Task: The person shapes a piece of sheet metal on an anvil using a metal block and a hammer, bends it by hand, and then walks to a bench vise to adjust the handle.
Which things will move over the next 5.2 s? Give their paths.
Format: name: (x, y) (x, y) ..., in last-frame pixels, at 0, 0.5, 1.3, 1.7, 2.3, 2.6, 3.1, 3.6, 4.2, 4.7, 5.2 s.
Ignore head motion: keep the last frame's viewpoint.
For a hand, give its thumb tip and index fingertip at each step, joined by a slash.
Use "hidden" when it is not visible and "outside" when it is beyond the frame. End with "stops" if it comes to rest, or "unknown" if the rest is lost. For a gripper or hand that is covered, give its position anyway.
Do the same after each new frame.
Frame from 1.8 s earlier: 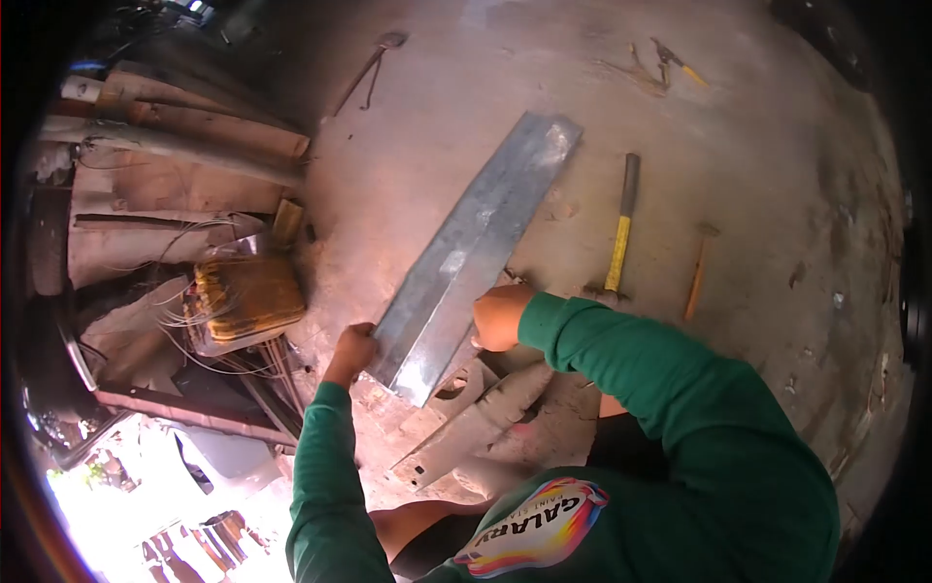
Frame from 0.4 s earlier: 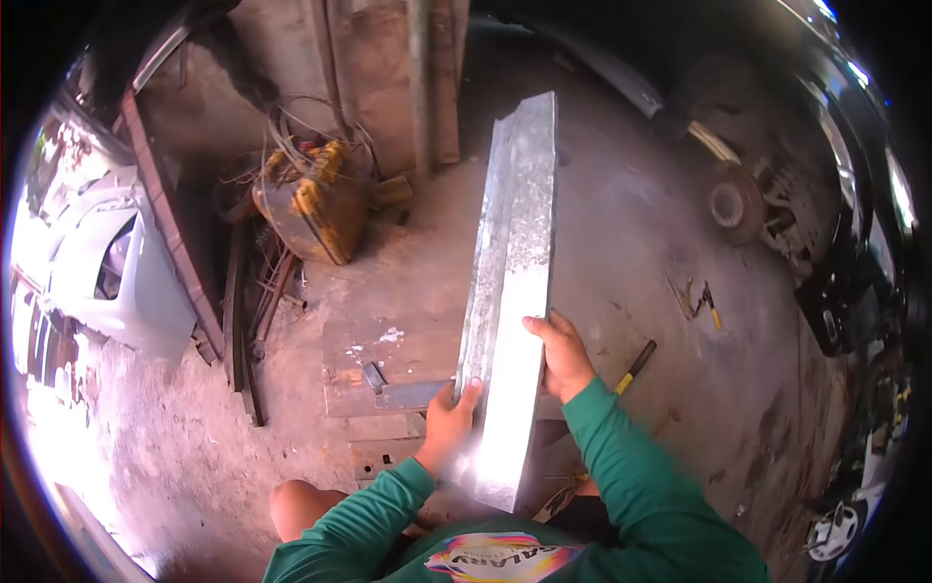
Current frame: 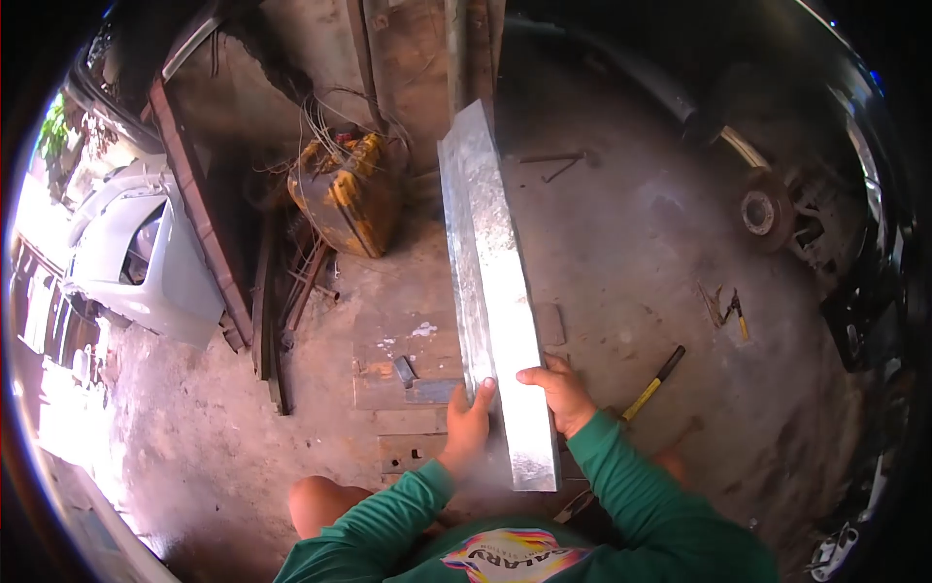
folded galvanized sheet metal strip: (495, 291) (525, 302) (548, 293) (540, 299) (541, 272) (539, 266) (533, 271) (534, 277) (477, 391) (486, 436) (514, 432)
left hand: (485, 381)/(475, 383) (520, 385)/(504, 382) (515, 368)/(527, 369) (517, 366)/(530, 371) (533, 375)/(525, 362) (536, 379)/(521, 365) (539, 386)/(530, 369) (549, 391)/(542, 368) (346, 356)/(347, 363) (346, 454)/(353, 470) (397, 448)/(381, 456)
right hand: (522, 373)/(511, 364) (547, 370)/(536, 361) (570, 360)/(564, 347) (573, 360)/(564, 347) (574, 357)/(565, 341) (573, 344)/(560, 357) (587, 343)/(565, 353) (594, 338)/(577, 359) (572, 384)/(593, 389) (580, 390)/(596, 386) (605, 389)/(613, 390)

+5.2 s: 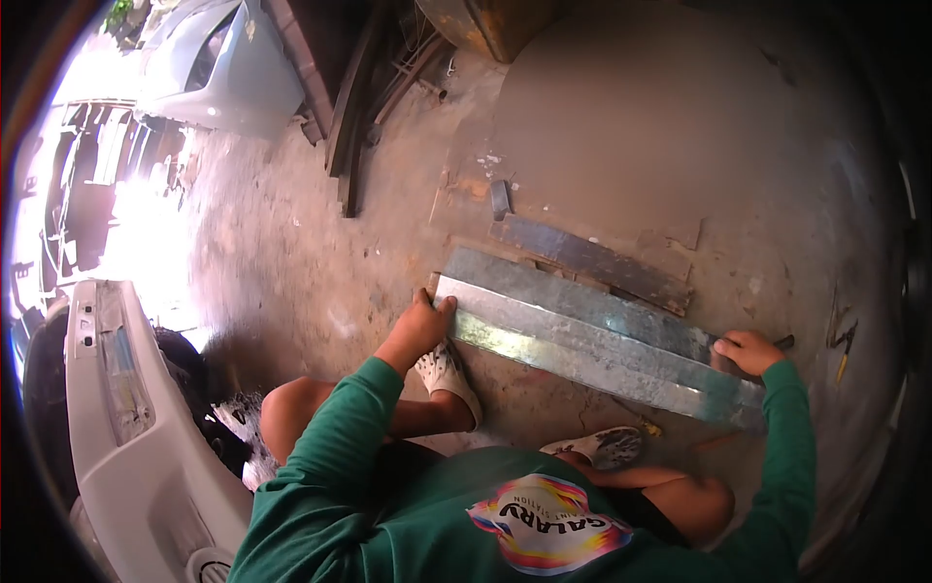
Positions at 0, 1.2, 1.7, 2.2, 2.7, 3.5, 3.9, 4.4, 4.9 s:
folded galvanized sheet metal strip: (597, 338) (612, 344) (621, 346) (640, 353) (637, 354) (630, 365) (633, 355) (660, 365) (658, 362)
left hand: (450, 297)/(430, 299) (523, 362)/(536, 295) (517, 363)/(556, 346) (523, 356)/(559, 345) (521, 357)/(556, 345) (520, 368)/(558, 352) (514, 355)/(553, 343) (523, 382)/(554, 356) (533, 381)/(579, 277)
right hand: (718, 345)/(722, 349) (582, 340)/(594, 282) (586, 335)/(593, 280) (587, 334)/(598, 277) (587, 335)/(602, 275) (551, 445)/(541, 374) (453, 522)/(444, 467) (571, 486)/(586, 461) (681, 397)/(678, 394)

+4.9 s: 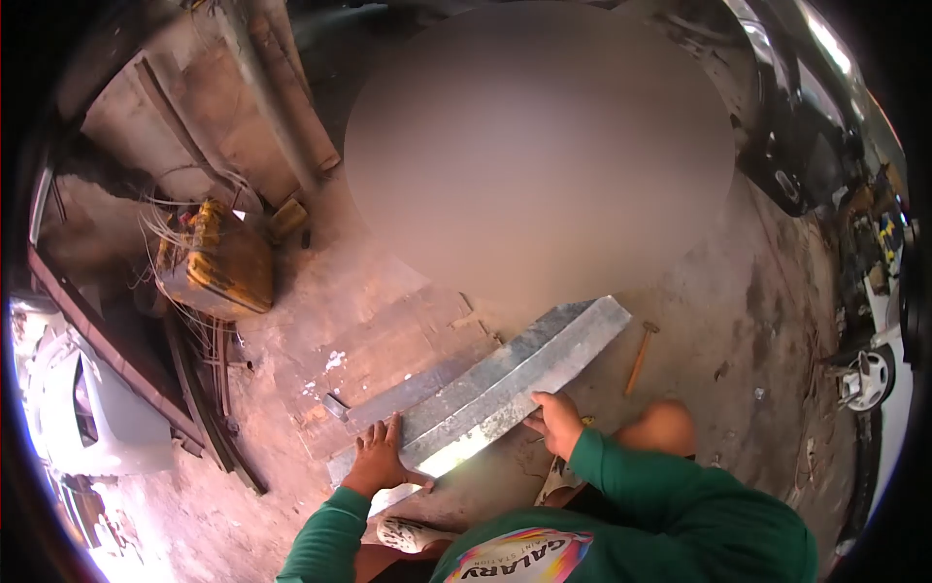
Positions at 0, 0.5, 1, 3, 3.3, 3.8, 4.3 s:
folded galvanized sheet metal strip: (488, 401) (501, 312) (473, 283) (344, 325) (340, 312) hidden hidden
left hand: (430, 485)/(393, 411) (403, 410)/(380, 378) (425, 392)/(431, 386) (308, 386)/(335, 368) (296, 370)/(327, 341) unknown
right hand: (529, 398)/(531, 397) (529, 342)/(523, 311) (520, 281)/(489, 294) (425, 392)/(424, 393) (423, 380)/(415, 386) (750, 413)/(733, 407) unknown

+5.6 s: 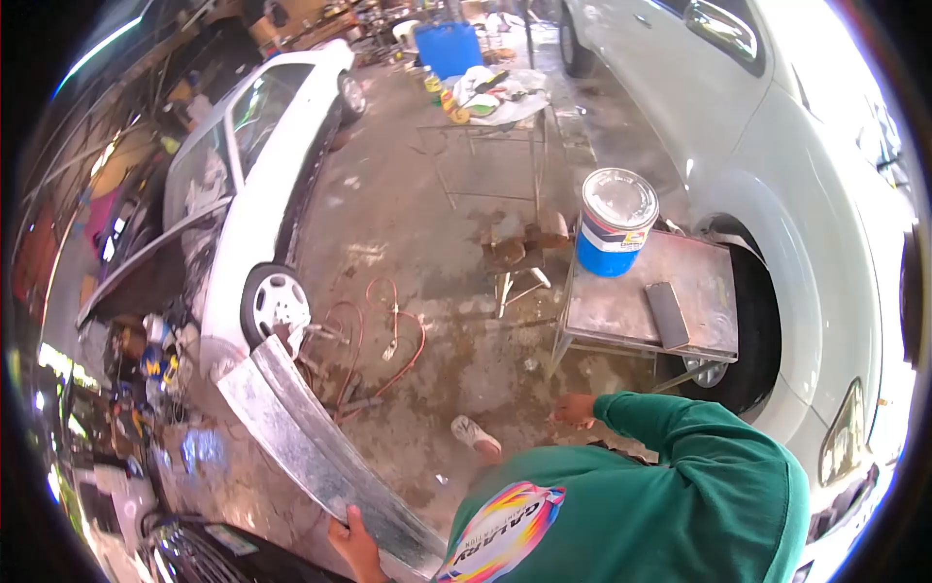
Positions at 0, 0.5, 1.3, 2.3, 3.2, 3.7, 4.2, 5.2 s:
folded galvanized sheet metal strip: (323, 463) (309, 258) (371, 200) (425, 204) (410, 182) (416, 179) (414, 177) (449, 202)
rusty bench vise with handle: (521, 251) (521, 251) (521, 251) (530, 244) (487, 262) (475, 268) (451, 259) (443, 268)
left hand: (356, 508)/(348, 499) (307, 284)/(306, 286) (358, 219)/(349, 224) (410, 207)/(403, 208) (396, 187)/(386, 185) (396, 181)/(394, 179) (392, 173)/(392, 169) (414, 191)/(414, 191)
right hand: (548, 416)/(553, 417) (511, 341)/(523, 358) (542, 238)/(554, 247) (570, 244)/(573, 256) (504, 279)/(499, 290) (459, 292)/(454, 303) (405, 268)/(413, 279) (454, 308)/(453, 311)

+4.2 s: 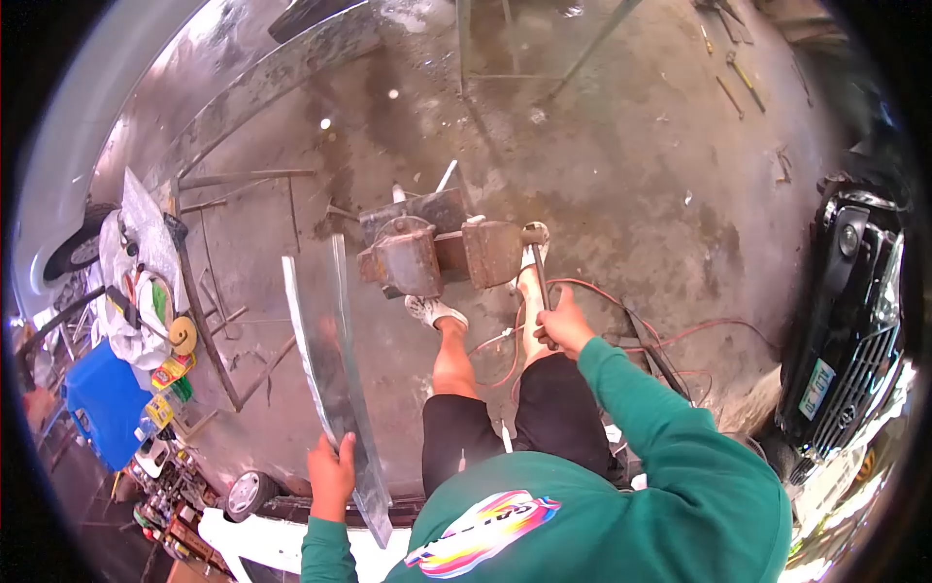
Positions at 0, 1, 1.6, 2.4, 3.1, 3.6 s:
folded galvanized sheet metal strip: (335, 382) (367, 277) (419, 223) (423, 224) (418, 216) (423, 225)
rusty bench vise with handle: (449, 255) (440, 277) (472, 253) (461, 279) (485, 248) (462, 276)
left hand: (350, 436)/(340, 438) (380, 368)/(377, 368) (416, 246)/(415, 245) (397, 159)/(395, 169) (407, 138)/(392, 143) (397, 149)/(390, 148)
right hand: (538, 319)/(543, 297) (514, 231)/(514, 235) (549, 298)/(546, 277) (524, 248)/(518, 258) (542, 169)/(536, 159) (526, 258)/(519, 271)

